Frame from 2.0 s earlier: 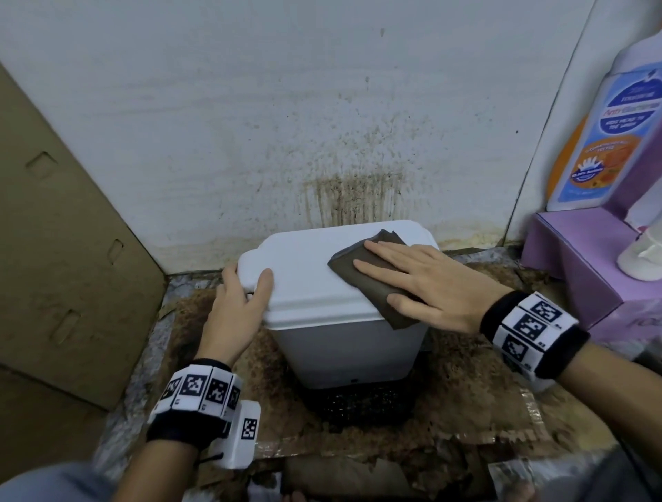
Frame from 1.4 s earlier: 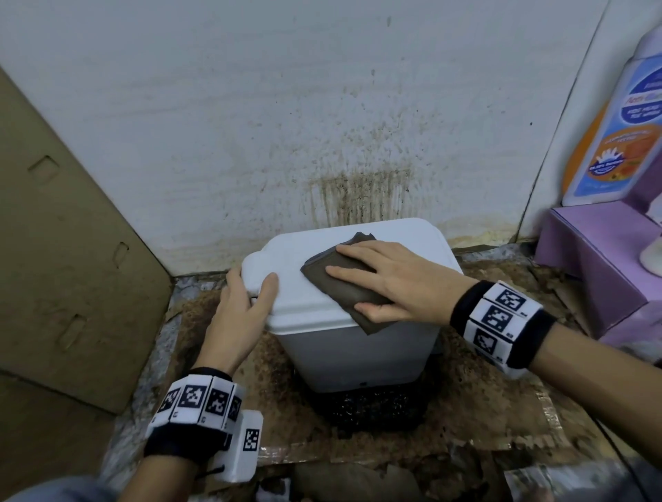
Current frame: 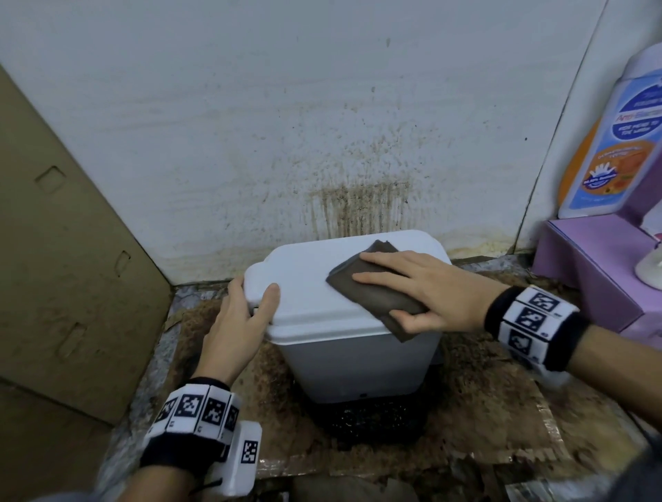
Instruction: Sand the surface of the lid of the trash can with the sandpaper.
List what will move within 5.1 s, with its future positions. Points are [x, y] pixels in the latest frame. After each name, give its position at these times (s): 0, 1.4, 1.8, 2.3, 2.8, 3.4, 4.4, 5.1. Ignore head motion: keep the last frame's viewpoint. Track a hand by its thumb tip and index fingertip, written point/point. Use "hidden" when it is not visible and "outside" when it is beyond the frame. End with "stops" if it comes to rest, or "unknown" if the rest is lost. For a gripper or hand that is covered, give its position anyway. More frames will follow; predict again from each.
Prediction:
dark brown sandpaper sheet: [374, 287] [419, 258] [440, 257] [443, 264] [435, 281] [425, 254] [425, 292] [414, 293]
small trash can with white lid: [349, 316] [356, 316] [361, 314] [360, 316] [351, 313] [354, 314] [358, 306] [364, 307]
left hand: [276, 283]/[257, 275] [274, 282]/[254, 268] [274, 281]/[250, 266] [269, 276]/[262, 263] [265, 258]/[252, 252] [319, 289]/[274, 294] [312, 262]/[299, 264] [336, 286]/[322, 271]
right hand: [390, 312]/[362, 272] [427, 254]/[424, 225] [437, 237]/[426, 240] [433, 252]/[438, 244] [431, 269]/[450, 252] [410, 247]/[410, 238] [419, 269]/[426, 256] [416, 263]/[406, 253]

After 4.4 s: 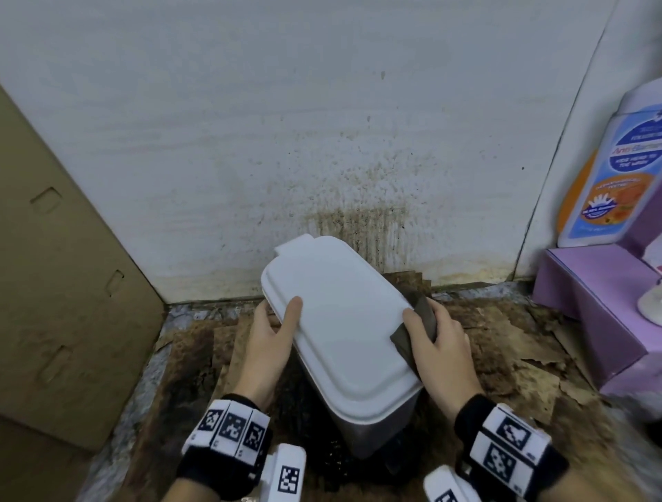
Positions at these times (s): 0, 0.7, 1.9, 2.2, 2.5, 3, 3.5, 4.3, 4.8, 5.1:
dark brown sandpaper sheet: [414, 331] [403, 332] [354, 314] [370, 277] [377, 276] [387, 310] [358, 335] [327, 338] [332, 337] [333, 333]
left hand: [298, 296]/[287, 296] [321, 325]/[309, 305] [310, 328]/[286, 291] [310, 331]/[284, 291] [311, 332]/[284, 292] [309, 331]/[283, 293] [304, 327]/[284, 294] [301, 320]/[299, 308] [299, 332]/[284, 333] [300, 334]/[280, 345]
right hand: [407, 307]/[416, 292] [404, 301]/[396, 288] [345, 317]/[355, 275] [371, 267]/[377, 245] [379, 265]/[381, 246] [395, 309]/[390, 275] [366, 339]/[358, 299] [345, 348]/[354, 311] [357, 330]/[353, 297] [373, 315]/[383, 313]

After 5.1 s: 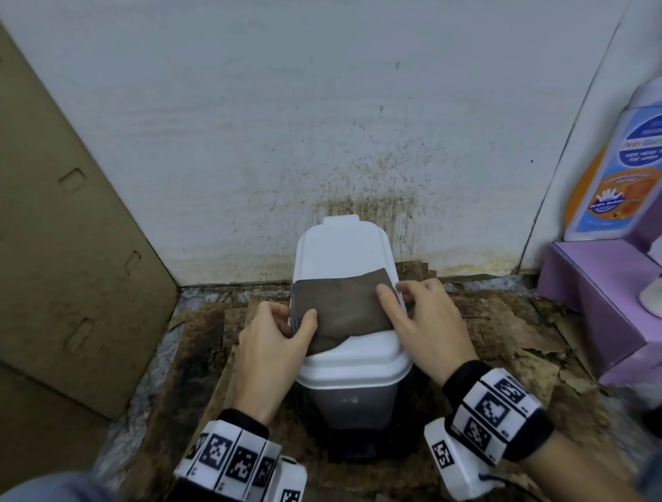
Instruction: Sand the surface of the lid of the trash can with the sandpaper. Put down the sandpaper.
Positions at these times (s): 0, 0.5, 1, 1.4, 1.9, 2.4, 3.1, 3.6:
dark brown sandpaper sheet: [343, 307] [345, 308] [345, 307] [347, 299] [495, 244] outside outside outside
left hand: [312, 306]/[294, 317] [305, 298]/[302, 303] [317, 289]/[295, 322] [315, 275]/[298, 315] [439, 195]/[429, 240] outside outside outside
right hand: [381, 291]/[390, 291] [373, 291]/[390, 283] [377, 291]/[406, 318] [386, 278]/[413, 310] [576, 212]/[587, 263] outside outside outside

